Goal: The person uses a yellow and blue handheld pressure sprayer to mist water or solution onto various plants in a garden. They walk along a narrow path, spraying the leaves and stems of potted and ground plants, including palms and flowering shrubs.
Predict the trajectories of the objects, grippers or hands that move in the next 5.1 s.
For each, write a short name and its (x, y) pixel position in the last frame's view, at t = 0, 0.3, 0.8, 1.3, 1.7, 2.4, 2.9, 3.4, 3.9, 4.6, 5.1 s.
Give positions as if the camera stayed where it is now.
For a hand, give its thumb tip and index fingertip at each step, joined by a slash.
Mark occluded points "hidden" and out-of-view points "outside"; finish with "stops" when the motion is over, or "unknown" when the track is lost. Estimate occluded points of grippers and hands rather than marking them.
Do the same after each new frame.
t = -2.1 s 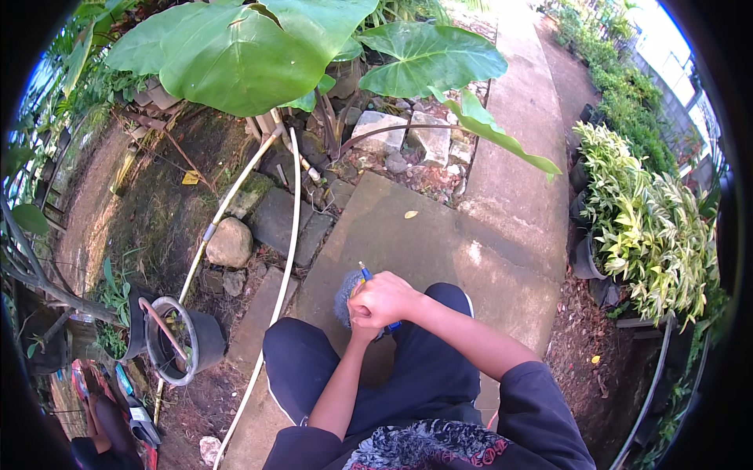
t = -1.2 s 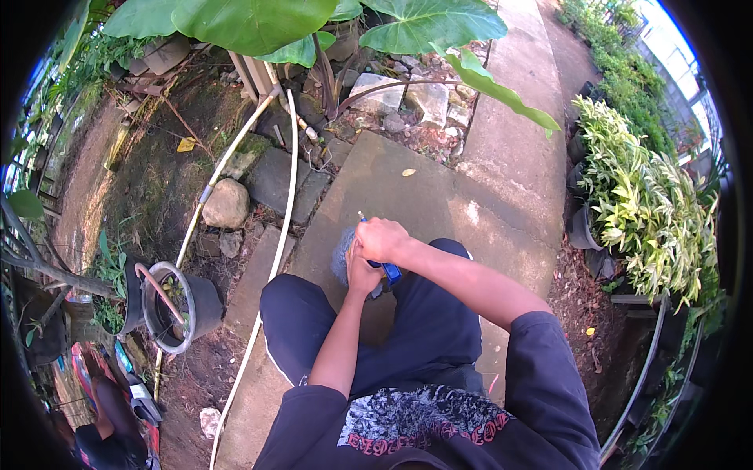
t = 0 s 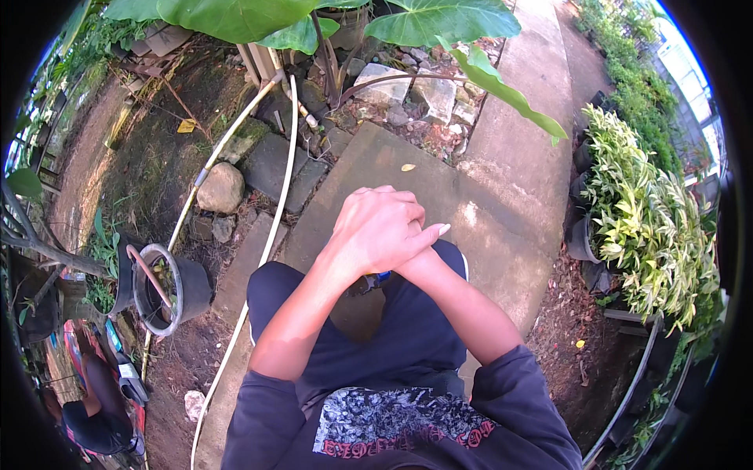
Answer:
yellow and blue pressure sprayer: (372, 266) (361, 242) (366, 261) (360, 252) (360, 248) (557, 440) hidden hidden hidden hidden hidden
left hand: (433, 231)/(415, 220) (413, 243)/(402, 237) (396, 242)/(394, 235) (417, 229)/(410, 218) (398, 242)/(390, 239) (646, 401)/(615, 415) unknown
right hand: (358, 237)/(367, 228) (360, 234)/(367, 229) (361, 232)/(366, 231) (363, 232)/(370, 219) (375, 263)/(368, 268) (542, 449)/outside unknown

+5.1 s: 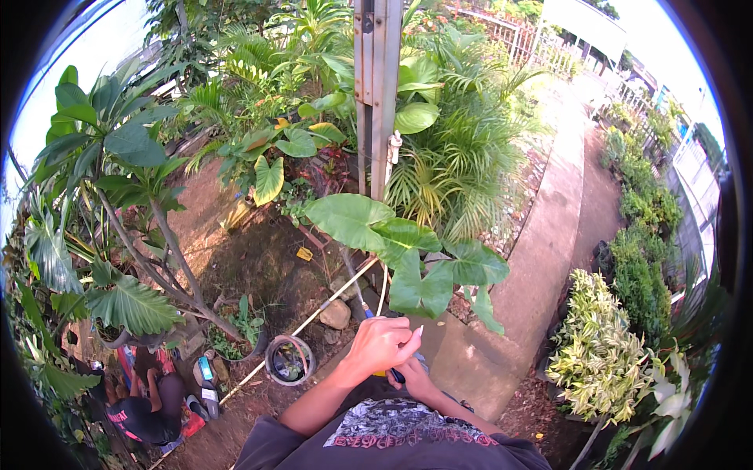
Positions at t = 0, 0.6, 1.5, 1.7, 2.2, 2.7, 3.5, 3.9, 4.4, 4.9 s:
yellow and blue pressure sprayer: (388, 356) (399, 342) (553, 304) (573, 282) (580, 237) (584, 206) (599, 173) (592, 157) (585, 137) (578, 120)
left hand: (418, 333)/(404, 343) (431, 315)/(416, 326) (578, 277)/(568, 286) (593, 266)/(586, 271) (594, 215)/(588, 221) (593, 184)/(589, 191) (603, 157)/(602, 163) (596, 143)/(594, 148) (588, 123)/(588, 127) (580, 110)/(581, 115)
right hand: (393, 358)/(391, 380) (403, 342)/(403, 366) (547, 305)/(543, 324) (565, 290)/(560, 307) (575, 242)/(575, 257) (580, 212)/(581, 224) (595, 181)/(600, 190) (590, 162)/(594, 170) (584, 142)/(588, 148) (578, 128)/(581, 133)

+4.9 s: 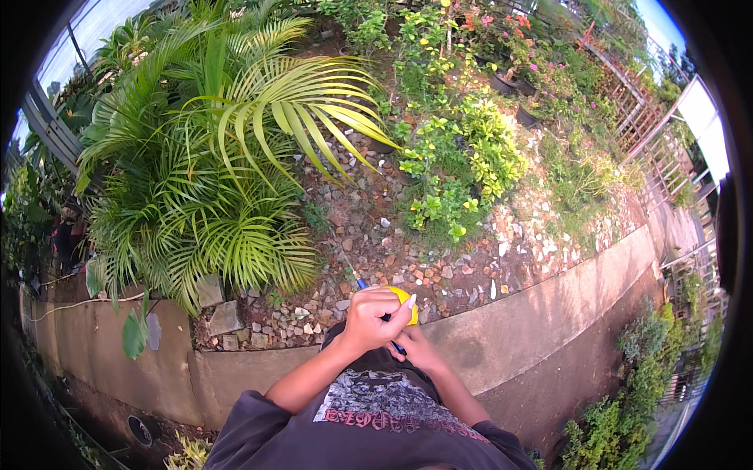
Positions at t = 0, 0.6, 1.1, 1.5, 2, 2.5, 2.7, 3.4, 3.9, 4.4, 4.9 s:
yellow and blue pressure sprayer: (392, 315) (400, 226) (394, 154) (408, 128) (413, 120) (404, 127) (405, 119) (397, 126) (396, 127) (368, 136) (356, 135)
left hand: (410, 298)/(394, 315) (423, 192)/(411, 208) (420, 132)/(410, 139) (417, 109)/(414, 113) (426, 86)/(419, 93) (414, 101)/(410, 108) (411, 77)/(405, 85) (398, 93)/(395, 101) (399, 87)/(393, 94) (365, 115)/(361, 119) (361, 105)/(354, 108)
right hand: (388, 329)/(388, 348) (403, 229)/(405, 252) (403, 162)/(402, 179) (411, 140)/(418, 155) (411, 136)/(419, 148) (409, 140)/(416, 150) (402, 138)/(408, 149) (394, 135)/(402, 146) (392, 141)/(398, 150) (370, 148)/(381, 157) (356, 134)/(361, 147)

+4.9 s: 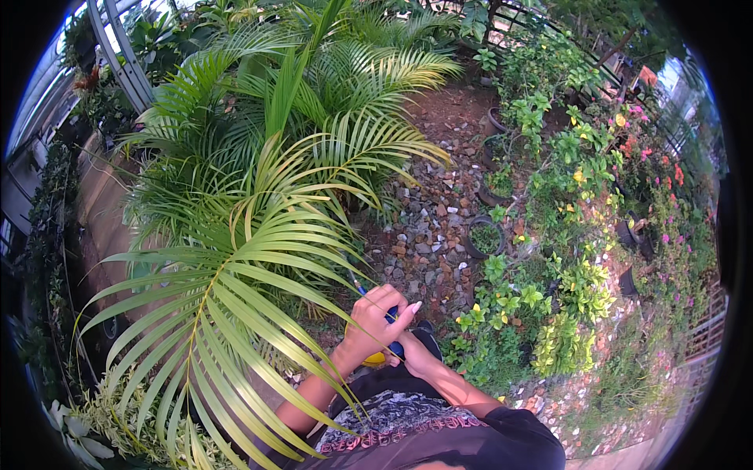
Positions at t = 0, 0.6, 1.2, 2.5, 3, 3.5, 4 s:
yellow and blue pressure sprayer: (380, 337) (435, 250) (474, 198) (468, 186) (476, 174) stops
left hand: (411, 305)/(400, 303) (398, 272)/(417, 280) (424, 220)/(455, 211) (447, 214)/(468, 209) (445, 194)/(465, 184) (437, 183)/(453, 175) (455, 187)/(466, 180)
right hand: (390, 322)/(383, 343) (455, 232)/(453, 251) (500, 177)/(496, 192) (475, 152)/(476, 163) (500, 159)/(507, 176) (507, 149)/(505, 166) (508, 155)/(515, 174)

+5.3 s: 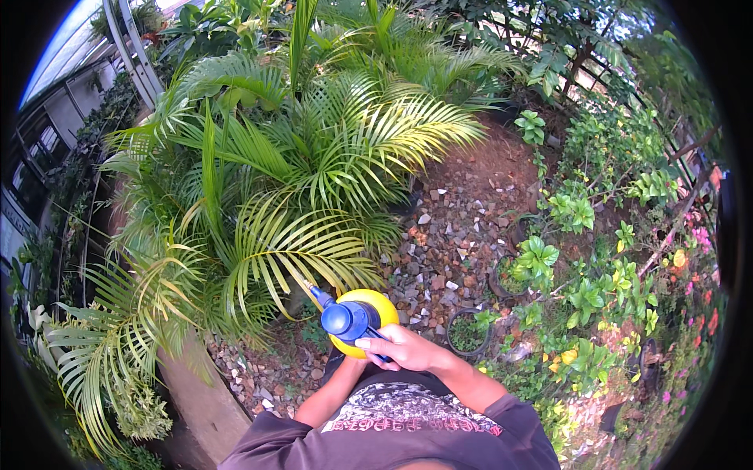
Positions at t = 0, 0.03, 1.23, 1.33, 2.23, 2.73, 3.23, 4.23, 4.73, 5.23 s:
yellow and blue pressure sprayer: (359, 322) (360, 319) (413, 350) (413, 347) (360, 294) (342, 288) (339, 287) (341, 284) (362, 295) (356, 285)
left hand: (344, 315)/(378, 312) (343, 315)/(378, 313) (404, 319)/(432, 331) (406, 319)/(433, 332) (355, 287)/(380, 296) (343, 279)/(366, 284) (356, 284)/(377, 289) (355, 285)/(371, 283) (345, 274)/(376, 286) (352, 273)/(385, 282)
right hand: (361, 339)/(380, 364) (362, 334)/(379, 359) (414, 365)/(413, 344) (411, 361)/(410, 345) (356, 299)/(373, 285) (285, 291)/(292, 287) (290, 288)/(292, 278) (300, 272)/(298, 264) (335, 306)/(384, 278) (340, 310)/(359, 248)

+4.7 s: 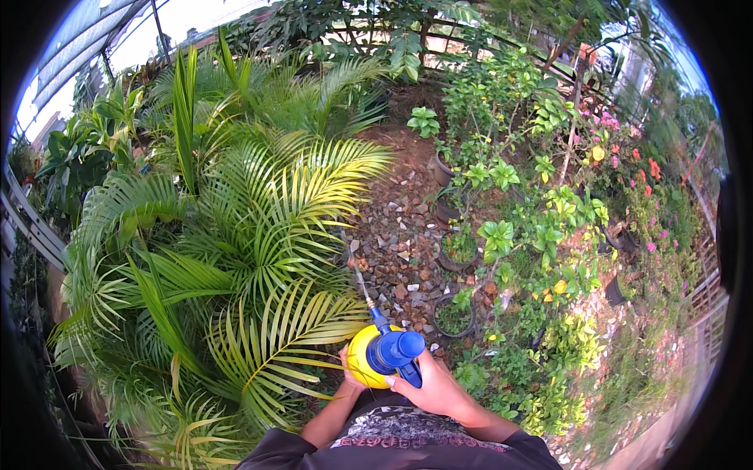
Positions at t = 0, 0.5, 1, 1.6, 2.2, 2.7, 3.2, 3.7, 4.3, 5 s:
yellow and blue pressure sprayer: (380, 355) (372, 351) (421, 354) (428, 359) (449, 324) (447, 303) (434, 262) (425, 245) (430, 225) (431, 226)
left hand: (343, 344)/(375, 337) (350, 340)/(382, 330) (388, 348)/(419, 359) (394, 360)/(424, 379) (413, 329)/(439, 333) (421, 313)/(444, 322) (409, 275)/(430, 292) (403, 257)/(422, 273) (409, 232)/(431, 239) (408, 235)/(430, 242)
right hand: (387, 385)/(403, 336) (392, 384)/(371, 328) (430, 349)/(454, 321) (442, 333)/(456, 321) (448, 332)/(480, 302) (449, 283)/(469, 269) (443, 231)/(453, 227) (431, 217)/(444, 210) (427, 211)/(453, 198) (430, 210)/(454, 200)

